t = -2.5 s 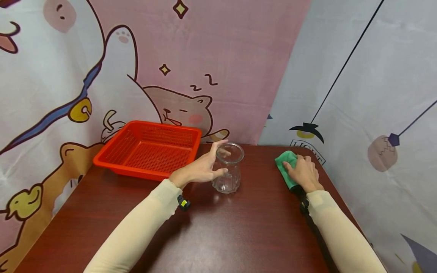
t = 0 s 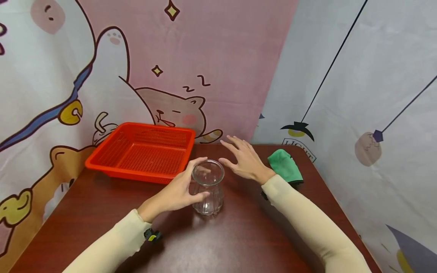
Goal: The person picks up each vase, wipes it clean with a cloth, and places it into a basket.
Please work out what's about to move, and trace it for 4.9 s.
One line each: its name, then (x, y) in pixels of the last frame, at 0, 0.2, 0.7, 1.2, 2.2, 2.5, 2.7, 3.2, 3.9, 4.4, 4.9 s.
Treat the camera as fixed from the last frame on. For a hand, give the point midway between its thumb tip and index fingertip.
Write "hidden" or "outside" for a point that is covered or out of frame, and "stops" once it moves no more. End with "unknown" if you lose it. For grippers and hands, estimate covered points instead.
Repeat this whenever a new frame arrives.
clear glass vase: (208, 188) (206, 191) (202, 195) (202, 196) (202, 196) (202, 197) (201, 190) (191, 171) (165, 141) (155, 133) (151, 131)
left hand: (213, 177) (211, 180) (207, 183) (206, 184) (209, 195) (208, 195) (209, 191) (200, 171) (174, 139) (160, 130) (156, 131)
right hand: (225, 151) (219, 149) (201, 147) (189, 148) stops

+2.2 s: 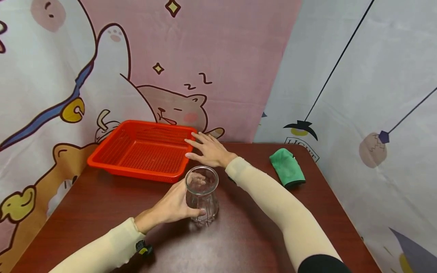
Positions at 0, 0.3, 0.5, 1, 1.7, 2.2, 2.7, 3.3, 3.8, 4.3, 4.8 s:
clear glass vase: (202, 196) (202, 196) (201, 190) (191, 171) (165, 141) (156, 132) (152, 130) (152, 134) (153, 142) (154, 148) (155, 151)
left hand: (209, 195) (209, 195) (210, 191) (200, 171) (175, 138) (161, 129) (157, 130) (158, 134) (159, 143) (160, 148) (159, 151)

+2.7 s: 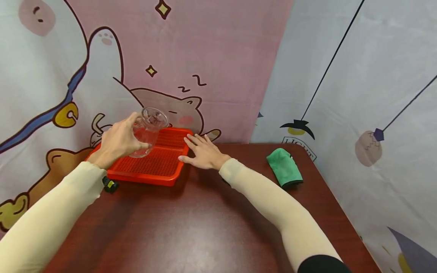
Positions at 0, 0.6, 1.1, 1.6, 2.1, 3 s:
clear glass vase: (145, 133) (147, 136) (148, 145) (150, 151) (150, 154) (147, 156)
left hand: (151, 133) (152, 137) (154, 146) (155, 150) (154, 154) (150, 146)

